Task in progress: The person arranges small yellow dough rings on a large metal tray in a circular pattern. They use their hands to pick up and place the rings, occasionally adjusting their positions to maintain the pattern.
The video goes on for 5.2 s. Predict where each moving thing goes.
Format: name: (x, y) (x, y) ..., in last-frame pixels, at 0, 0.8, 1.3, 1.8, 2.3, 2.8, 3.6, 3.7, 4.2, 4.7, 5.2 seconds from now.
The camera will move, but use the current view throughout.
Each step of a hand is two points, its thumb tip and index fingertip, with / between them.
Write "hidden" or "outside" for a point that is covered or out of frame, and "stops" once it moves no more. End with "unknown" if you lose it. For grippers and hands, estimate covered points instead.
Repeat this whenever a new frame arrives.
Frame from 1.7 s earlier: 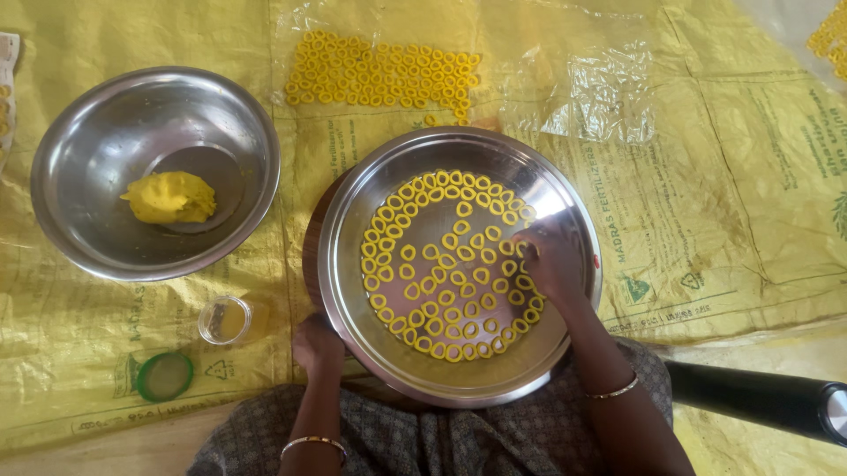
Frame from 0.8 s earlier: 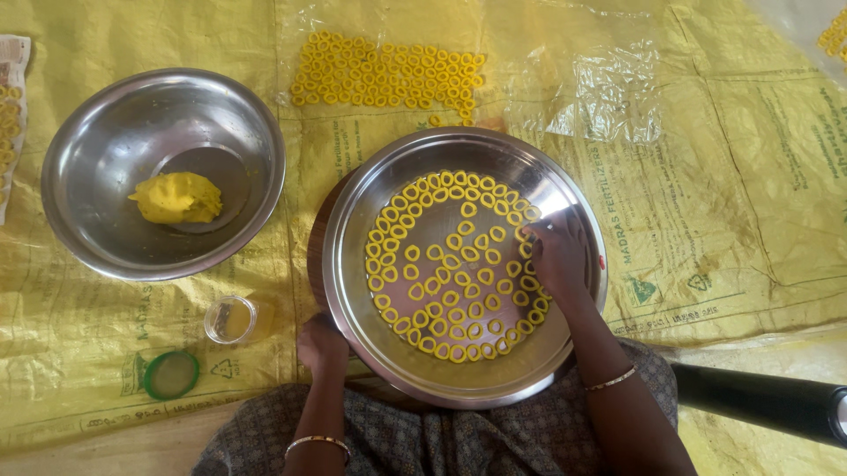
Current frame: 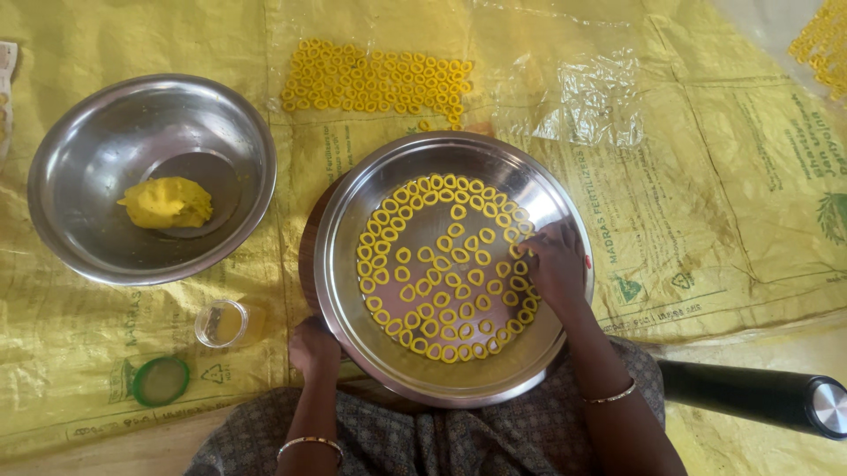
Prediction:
yellow dough ring: (495, 287) (495, 287) (495, 287) (495, 287) (495, 287) (495, 287) (495, 287) (495, 287) (494, 286) (508, 299) (509, 299)
left hand: (318, 321)/(319, 334) (316, 318)/(317, 330) (318, 323)/(318, 337) (317, 319)/(315, 335) (320, 325)/(313, 341) (317, 322)/(314, 340) (309, 316)/(316, 337) (311, 316)/(315, 335) (295, 332)/(293, 331) (410, 317)/(416, 309) (474, 326)/(484, 302)
right hand: (534, 257)/(521, 246) (543, 265)/(527, 255) (541, 268)/(526, 258) (538, 283)/(520, 277) (524, 276)/(526, 271) (532, 277)/(530, 268) (534, 295)/(518, 285) (536, 296)/(519, 286) (513, 299)/(497, 286) (532, 306)/(509, 297) (534, 308)/(513, 297)

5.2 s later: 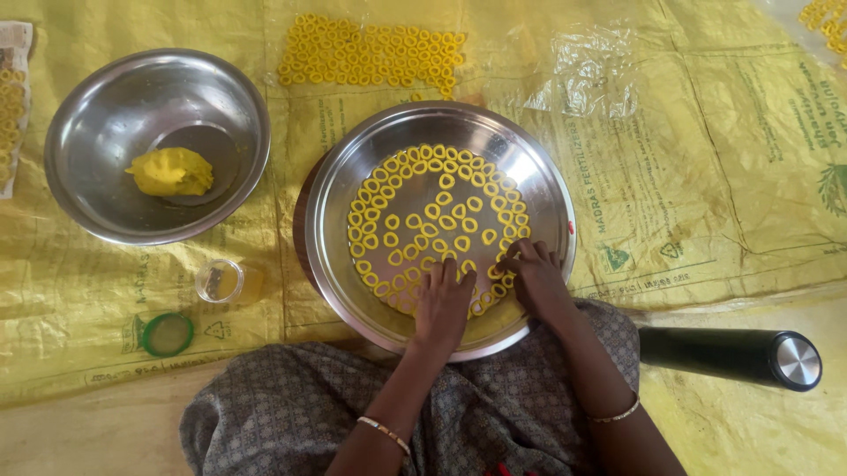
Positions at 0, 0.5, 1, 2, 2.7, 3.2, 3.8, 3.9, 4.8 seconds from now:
left hand: (459, 295)/(469, 272) (464, 289)/(464, 271) (480, 302)/(480, 292) (349, 302)/(305, 276) (332, 280)/(302, 253) (329, 259)/(306, 239) stops
right hand: (521, 281)/(500, 269) (517, 276)/(503, 264) (522, 268)/(505, 255) (488, 297)/(467, 282) (474, 295)/(447, 283) (459, 310)/(435, 292) (450, 303)/(431, 292) (448, 299)/(428, 285) (437, 304)/(414, 290)

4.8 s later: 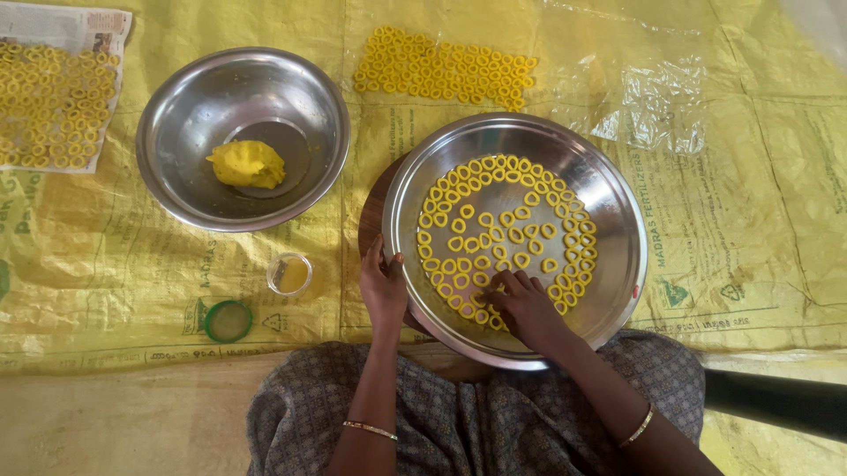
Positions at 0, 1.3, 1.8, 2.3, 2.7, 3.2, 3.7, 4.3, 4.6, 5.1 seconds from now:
right hand: (502, 311)/(481, 296) (497, 309)/(477, 293) (496, 310)/(477, 292) (485, 301)/(462, 281) (494, 308)/(471, 289) (499, 313)/(471, 291) (482, 280)/(461, 261) (487, 290)/(468, 272) (483, 298)/(460, 280) (482, 279)/(458, 259)

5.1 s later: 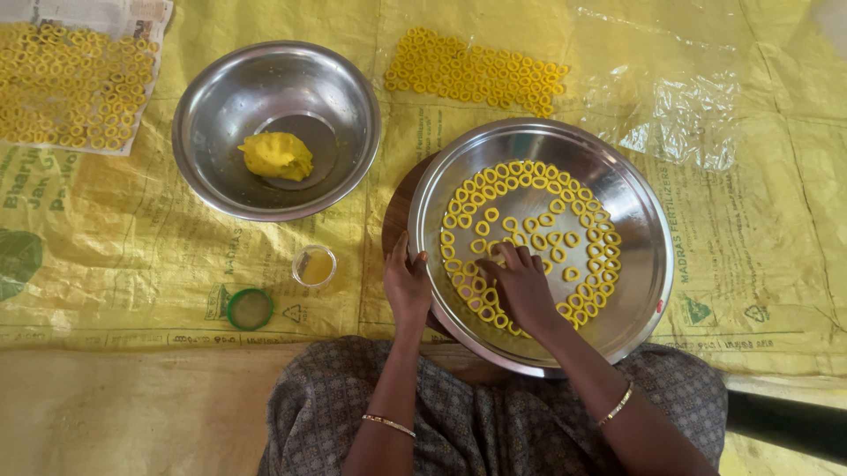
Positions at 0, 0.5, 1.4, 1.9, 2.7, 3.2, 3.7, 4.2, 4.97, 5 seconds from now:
yellow dough ring: (491, 214) (491, 214) (491, 214) (491, 214) (491, 214) (491, 214) (491, 214) (493, 215) (476, 235) (476, 235)
yellow dough ring: (482, 229) (482, 229) (482, 229) (482, 229) (469, 237) (466, 240) (465, 240) hidden hidden hidden
right hand: (503, 285)/(480, 263) (500, 273)/(480, 249) (486, 270)/(467, 254) (487, 270)/(466, 256) (483, 257)/(467, 238) (485, 257)/(466, 240) (490, 240)/(477, 226) (514, 240)/(499, 214) (486, 254)/(476, 233) (487, 253)/(476, 232)

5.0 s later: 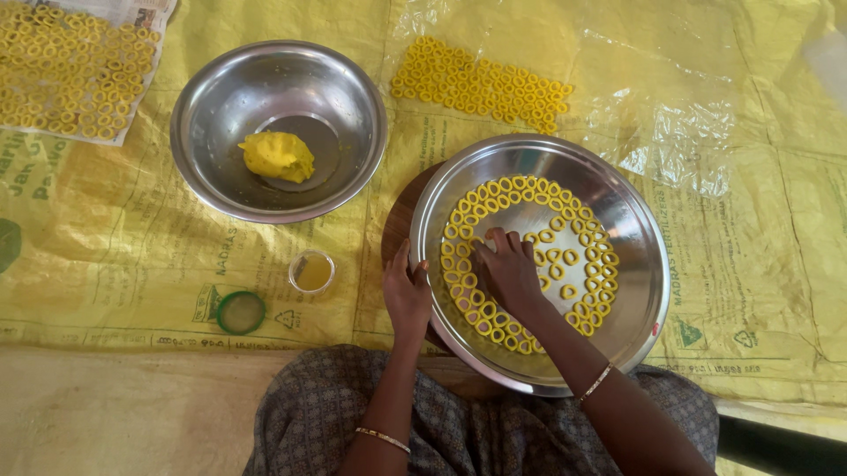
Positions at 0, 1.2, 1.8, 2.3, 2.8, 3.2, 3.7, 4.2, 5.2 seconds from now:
right hand: (485, 264)/(475, 243) (492, 274)/(480, 259) (517, 293)/(504, 278) (502, 284)/(484, 270) (490, 286)/(482, 272) (487, 281)/(484, 270) (518, 283)/(504, 274) (509, 297)/(494, 283) (495, 291)/(496, 279)

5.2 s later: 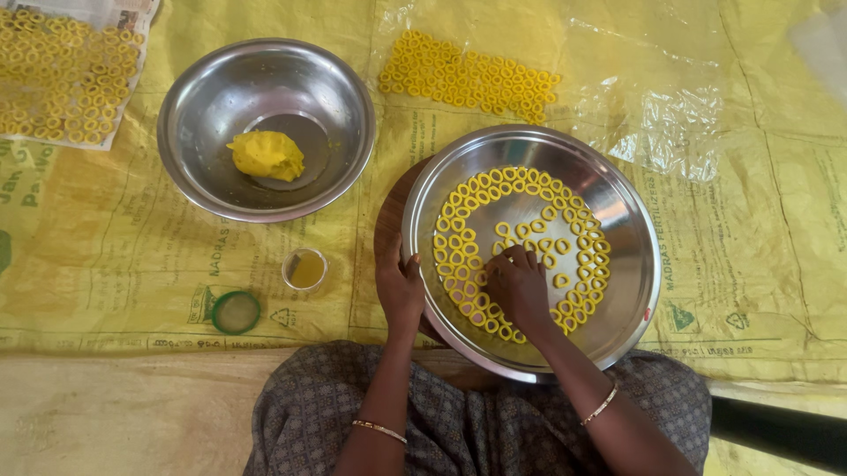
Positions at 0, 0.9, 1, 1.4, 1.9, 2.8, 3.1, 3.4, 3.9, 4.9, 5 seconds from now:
left hand: (417, 255)/(397, 236) (405, 315)/(391, 278) (411, 321)/(390, 279) (413, 326)/(402, 298) (408, 310)/(401, 299) (409, 309)/(400, 303) stops
right hand: (489, 282)/(490, 270) (523, 306)/(513, 296) (519, 306)/(507, 293) (497, 303)/(485, 292) (491, 301)/(487, 285) (507, 310)/(495, 298) (508, 309)/(495, 297) (505, 307)/(499, 297) (546, 281)/(533, 272) (526, 314)/(513, 302) (528, 314)/(512, 298)

